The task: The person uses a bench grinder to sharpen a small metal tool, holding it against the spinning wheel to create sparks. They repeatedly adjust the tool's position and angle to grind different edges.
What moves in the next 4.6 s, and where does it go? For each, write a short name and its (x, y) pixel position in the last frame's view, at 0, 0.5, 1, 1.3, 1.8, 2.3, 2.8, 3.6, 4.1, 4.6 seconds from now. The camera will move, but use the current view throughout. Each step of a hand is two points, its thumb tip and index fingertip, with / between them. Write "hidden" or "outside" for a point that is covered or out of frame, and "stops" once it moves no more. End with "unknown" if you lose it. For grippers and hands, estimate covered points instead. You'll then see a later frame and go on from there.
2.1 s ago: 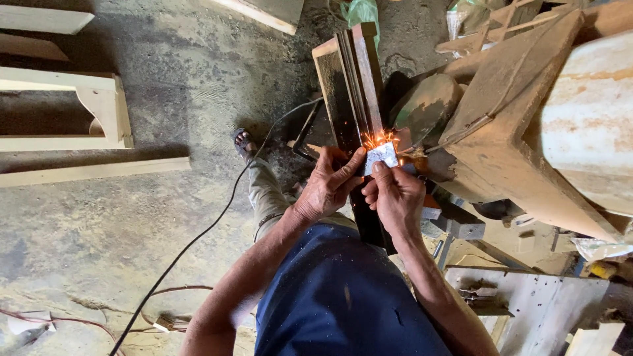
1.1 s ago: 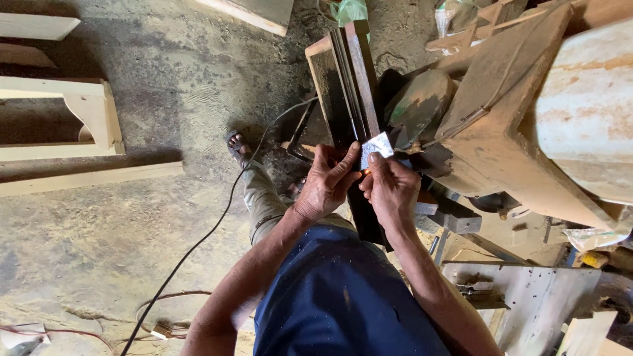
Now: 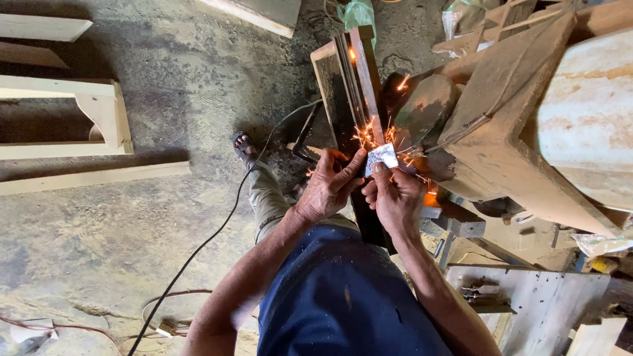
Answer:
small silver metal blade: (381, 158) (382, 160) (382, 164) (382, 164) (383, 159) (381, 158) (370, 158) (355, 165) (354, 164) (354, 156)
left hand: (362, 180)/(362, 151) (362, 183)/(363, 153) (362, 184)/(365, 153) (362, 183)/(365, 154) (362, 181)/(364, 152) (361, 180)/(362, 150) (350, 181)/(350, 152) (334, 185)/(337, 159) (334, 187)/(338, 161) (333, 182)/(337, 155)
right hand: (377, 165)/(370, 182) (378, 167)/(369, 183) (379, 169)/(368, 188) (379, 170)/(368, 188) (377, 166)/(368, 186) (377, 165)/(366, 185) (365, 164)/(354, 186) (351, 173)/(338, 189) (349, 171)/(336, 190) (348, 164)/(338, 185)

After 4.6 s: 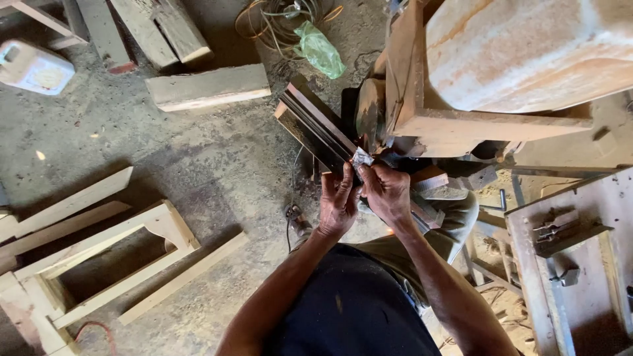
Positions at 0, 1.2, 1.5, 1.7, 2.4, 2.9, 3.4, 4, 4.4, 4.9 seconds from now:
right hand: (360, 167)/(362, 188) (364, 170)/(367, 190) (364, 169)/(366, 190) (366, 169)/(368, 189) (366, 171)/(368, 193) (361, 163)/(366, 183) (363, 168)/(367, 190) (361, 169)/(364, 192) (365, 177)/(365, 201) (363, 174)/(364, 195)

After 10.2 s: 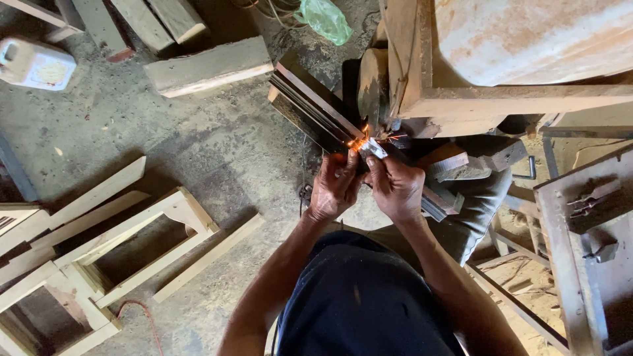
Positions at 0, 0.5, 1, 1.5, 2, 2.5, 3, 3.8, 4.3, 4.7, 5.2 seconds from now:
small silver metal blade: (373, 148) (372, 147) (369, 147) (367, 144) (366, 143) (365, 142) (364, 143) (360, 138) (365, 144) (368, 148) (371, 152)
left hand: (361, 173)/(357, 151) (360, 173)/(355, 150) (361, 172)/(355, 151) (361, 171)/(353, 148) (358, 169)/(351, 145) (355, 165)/(349, 142) (357, 166)/(347, 144) (350, 162)/(343, 142) (356, 166)/(351, 146) (356, 168)/(351, 147) (358, 170)/(355, 150)
right hand: (369, 158)/(370, 176) (370, 157)/(368, 174) (367, 156)/(367, 174) (366, 154)/(366, 174) (364, 153)/(365, 171) (359, 146)/(365, 167) (361, 148)/(365, 171) (357, 145)/(364, 171) (362, 149)/(364, 174) (365, 157)/(364, 176) (367, 160)/(367, 178)

